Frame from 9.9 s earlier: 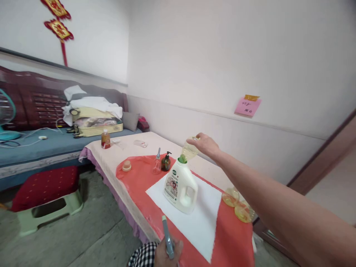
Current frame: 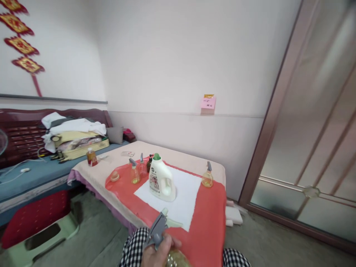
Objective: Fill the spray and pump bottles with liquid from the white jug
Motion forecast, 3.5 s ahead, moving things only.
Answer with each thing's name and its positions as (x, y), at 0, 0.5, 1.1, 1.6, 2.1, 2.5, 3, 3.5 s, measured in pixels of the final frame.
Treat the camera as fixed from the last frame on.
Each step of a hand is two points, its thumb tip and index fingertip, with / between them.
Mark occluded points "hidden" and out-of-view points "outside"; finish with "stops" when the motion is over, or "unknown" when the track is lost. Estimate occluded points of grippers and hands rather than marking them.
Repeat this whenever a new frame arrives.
clear yellow spray bottle: hidden hidden (182, 183) (168, 160) (162, 150) (158, 148) (165, 151) (192, 215)
grey trigger spray head with tube: hidden (118, 207) (139, 206) (138, 206) (138, 204) (136, 204) stops

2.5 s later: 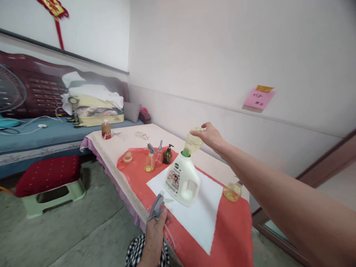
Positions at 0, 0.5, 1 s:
clear yellow spray bottle: (194, 142) (202, 148) (228, 245)
left hand: (169, 208)/(168, 212) (168, 209)/(166, 206) (167, 210)/(164, 206)
right hand: (192, 131)/(201, 127) (210, 139)/(214, 137) (242, 253)/(230, 247)

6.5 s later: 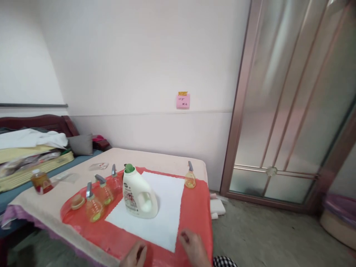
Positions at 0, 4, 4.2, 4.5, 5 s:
clear yellow spray bottle: (190, 179) outside (163, 236) (141, 183) (134, 169)
grey trigger spray head with tube: (190, 166) (110, 247) (118, 249) (116, 252) (117, 254)
left hand: (145, 246)/(145, 253) (118, 243)/(123, 247) (126, 249)/(129, 253) (120, 253)/(125, 257) (116, 252)/(121, 259)
right hand: (181, 234)/(180, 237) outside/(187, 266) (180, 224)/(174, 213) (152, 175)/(153, 173) (140, 160)/(143, 157)

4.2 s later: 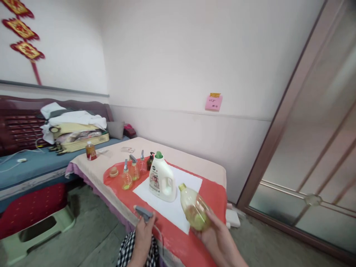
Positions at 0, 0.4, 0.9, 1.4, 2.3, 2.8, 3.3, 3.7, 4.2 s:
clear yellow spray bottle: (194, 208) (176, 167) (169, 155) (164, 149) (180, 168) (196, 179) (192, 187) (185, 191) (179, 191)
grey trigger spray head with tube: (144, 214) (141, 214) (139, 214) (140, 213) (136, 215) (167, 178) (140, 177) (143, 179) (156, 183)
left hand: (156, 213)/(155, 217) (152, 213)/(153, 219) (150, 211)/(150, 219) (150, 211)/(151, 217) (146, 211)/(146, 217) (175, 177)/(176, 183) (143, 174)/(150, 177) (145, 176)/(152, 180) (160, 180)/(165, 183)
right hand: (205, 207)/(198, 199) (181, 163)/(181, 162) (171, 149)/(173, 148) (163, 143)/(168, 139) (187, 164)/(187, 164) (205, 180)/(198, 178) (201, 185)/(196, 181) (192, 189)/(189, 185) (185, 199)/(187, 186)

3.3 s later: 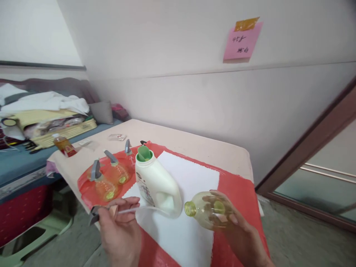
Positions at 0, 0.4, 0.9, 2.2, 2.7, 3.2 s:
clear yellow spray bottle: (209, 211) (195, 217) (185, 231) (174, 232) (172, 231) (154, 228)
grey trigger spray head with tube: (96, 215) (106, 214) (135, 216) (134, 211) (140, 207) (124, 197)
left hand: (103, 205)/(124, 204) (111, 206)/(130, 205) (142, 211)/(156, 209) (149, 203)/(158, 211) (153, 202)/(163, 210) (139, 193)/(146, 200)
right hand: (230, 211)/(214, 193) (211, 219)/(202, 200) (199, 258)/(199, 210) unknown

